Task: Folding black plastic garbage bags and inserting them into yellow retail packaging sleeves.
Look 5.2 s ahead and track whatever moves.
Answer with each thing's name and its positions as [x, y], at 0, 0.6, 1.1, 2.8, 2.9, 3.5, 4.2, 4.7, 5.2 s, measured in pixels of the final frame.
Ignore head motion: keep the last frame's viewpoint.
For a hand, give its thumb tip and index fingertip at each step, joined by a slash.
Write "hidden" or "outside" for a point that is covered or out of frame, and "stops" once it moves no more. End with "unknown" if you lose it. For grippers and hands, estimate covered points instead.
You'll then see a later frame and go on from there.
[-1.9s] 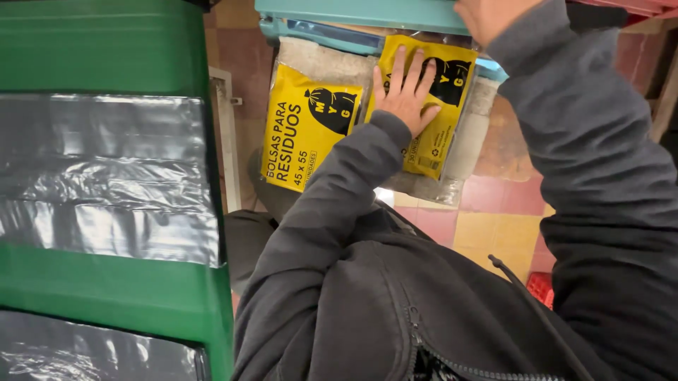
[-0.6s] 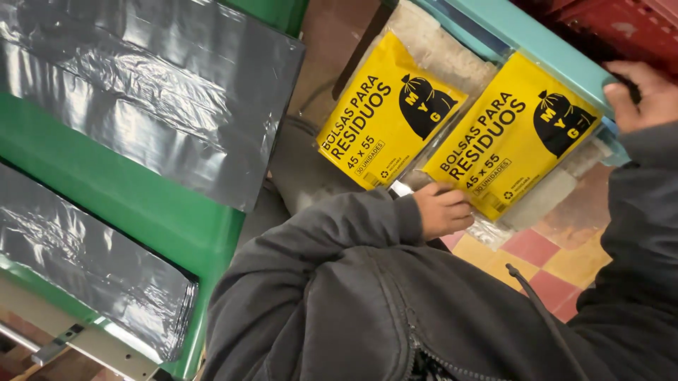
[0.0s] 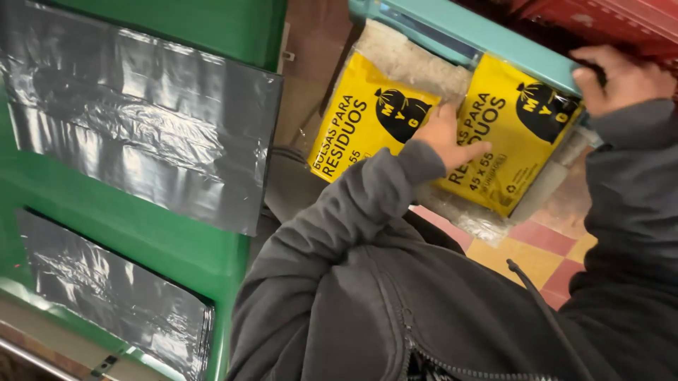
yellow pack of garbage bags: [371, 122] [371, 122] [357, 94] hidden hidden hidden hidden hidden hidden
yellow pack of garbage bags: [506, 135] [531, 146] [404, 135] hidden hidden hidden hidden hidden hidden
teal heat sealer: [493, 42] [524, 57] [518, 29] stops
stack of black garbage bags: [138, 116] [138, 116] [138, 116] [216, 148] [209, 163] [196, 169] [217, 156] [201, 196] [216, 187]
left hand: [484, 148]/[455, 101] [490, 129]/[485, 125] [370, 121]/[356, 112] [267, 228]/[257, 214] [266, 234]/[257, 224] [142, 234]/[148, 231] [161, 212]/[172, 215] [174, 233]/[177, 235] [205, 199]/[180, 191]
right hand: [575, 74]/[583, 55] [598, 101]/[600, 99] [426, 141]/[441, 128] unknown

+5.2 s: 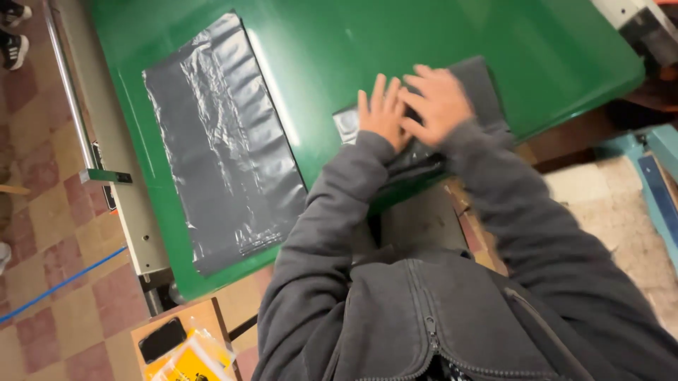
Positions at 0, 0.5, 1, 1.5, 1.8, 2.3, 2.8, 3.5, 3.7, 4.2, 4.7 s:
stack of black garbage bags: [429, 122] [419, 123] [472, 127] [439, 136] [447, 134] stops
stack of black garbage bags: [225, 146] [225, 146] [225, 146] [225, 146] [256, 152] [261, 143] [295, 126] [320, 128] [319, 125] [310, 152] [308, 146]
left hand: [409, 123]/[398, 93] [380, 198]/[371, 182] [402, 117]/[415, 128] [365, 193]/[336, 161] [303, 270]/[264, 233] [288, 255]/[270, 242] [191, 200]/[191, 192] [196, 155]/[193, 154] [200, 158]/[195, 159] [200, 169]/[194, 168] [258, 224]/[253, 221]
right hand: [408, 125]/[415, 98] [415, 195]/[402, 153] [482, 168]/[483, 158] [433, 179]/[454, 169] [326, 254]/[310, 211] [307, 235]/[285, 231] [323, 154]/[326, 141] [287, 60]/[288, 35] [282, 65]/[275, 45] [315, 163]/[301, 160] [275, 224]/[252, 201]

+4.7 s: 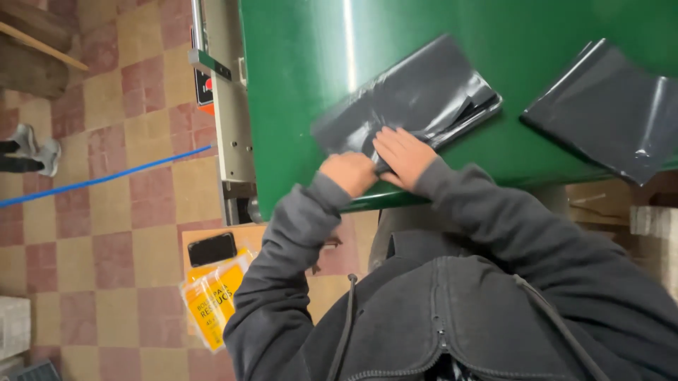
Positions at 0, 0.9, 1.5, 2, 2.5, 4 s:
stack of black garbage bags: [411, 106] [455, 120] [462, 121] [467, 121] [450, 179] [396, 189]
yellow packaging sleeve: [217, 302] [217, 302] [227, 274] [214, 238] [311, 114] [311, 124]
left hand: [365, 169]/[361, 164] [412, 111]/[400, 97] [256, 270]/[246, 274] [223, 245]/[228, 243] [361, 148]/[352, 139] [376, 154]/[378, 142]

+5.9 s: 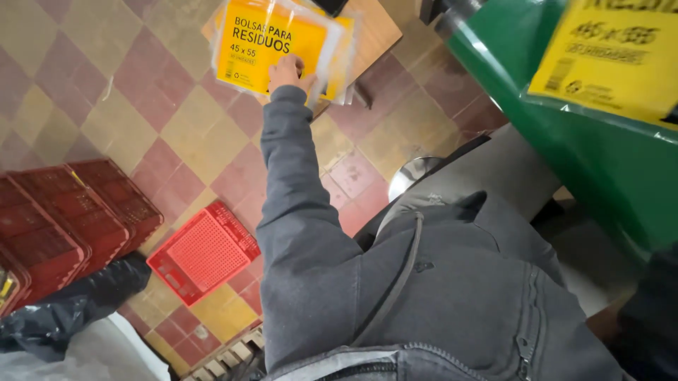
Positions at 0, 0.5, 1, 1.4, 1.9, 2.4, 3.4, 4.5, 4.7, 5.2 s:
stack of black garbage bags: hidden hidden hidden [621, 243] [608, 257] [609, 226] outside outside outside outside
yellow packaging sleeve: hidden outside [562, 38] stops
yellow packaging sleeve: [273, 51] [322, 46] outside outside outside outside outside outside outside outside
left hand: [308, 65]/[299, 61] [316, 56]/[313, 51] [625, 114]/[634, 113] [633, 191]/[641, 180] [645, 181]/[647, 173] [649, 188]/outside outside outside outside outside

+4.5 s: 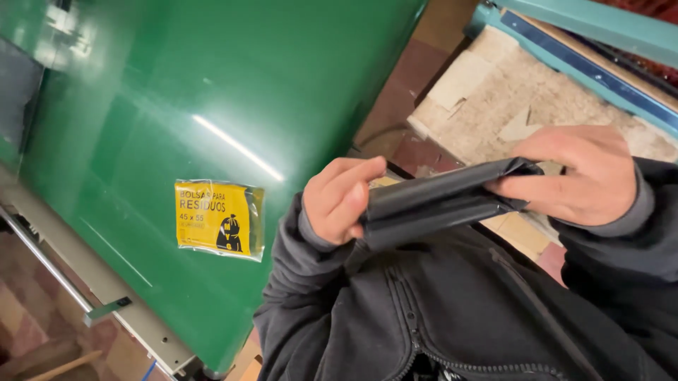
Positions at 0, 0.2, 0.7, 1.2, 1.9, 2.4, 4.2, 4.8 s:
stack of black garbage bags: [445, 201] [462, 223] [473, 243] [492, 200] hidden hidden hidden hidden
yellow packaging sleeve: [218, 219] [218, 219] [218, 219] [218, 219] [218, 219] [218, 219] [218, 205] [650, 124]
yellow packaging sleeve: [445, 182] [436, 180] [486, 210] [561, 202] [493, 128] [521, 97] outside outside
left hand: [376, 226]/[364, 186] [396, 257]/[410, 224] [434, 271]/[423, 241] [428, 213]/[421, 196] [473, 71]/[463, 69] [488, 33]/[477, 30] [234, 175]/[231, 168] [605, 66]/[603, 61]
right hand: [512, 201]/[499, 182] [534, 236]/[519, 206] [526, 260]/[527, 223] [557, 220]/[551, 199] [555, 119]/[578, 104] [587, 83]/[588, 73] unknown

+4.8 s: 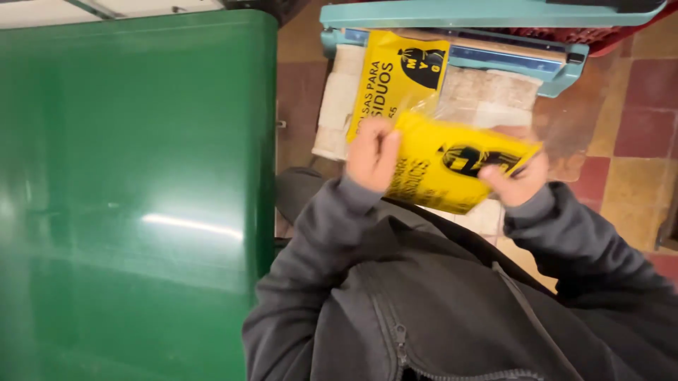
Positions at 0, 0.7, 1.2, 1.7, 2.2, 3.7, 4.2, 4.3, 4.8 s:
teal heat sealer: [477, 30] [477, 30] [477, 30] [435, 31] [417, 37] [505, 56] [475, 50] [469, 49] [443, 44]
yellow packaging sleeve: [456, 164] [485, 100] [478, 96] [469, 115] [464, 114] [521, 202] stops
yellow packaging sleeve: [400, 79] [400, 79] [393, 81] [382, 111] [369, 107] [432, 108] [444, 148] [441, 148] [410, 101]
left hand: [396, 137]/[393, 135] [447, 56]/[431, 49] [443, 78]/[411, 41] [459, 124]/[424, 85] [463, 120]/[446, 77] [456, 172]/[436, 121] [466, 187]/[451, 143] [462, 187]/[444, 144] [422, 166]/[403, 127]
right hand: [486, 178]/[489, 131] [528, 58]/[532, 67] [532, 48]/[542, 54] [461, 37]/[453, 20] [441, 31]/[451, 22] [547, 65]/[540, 58] unknown

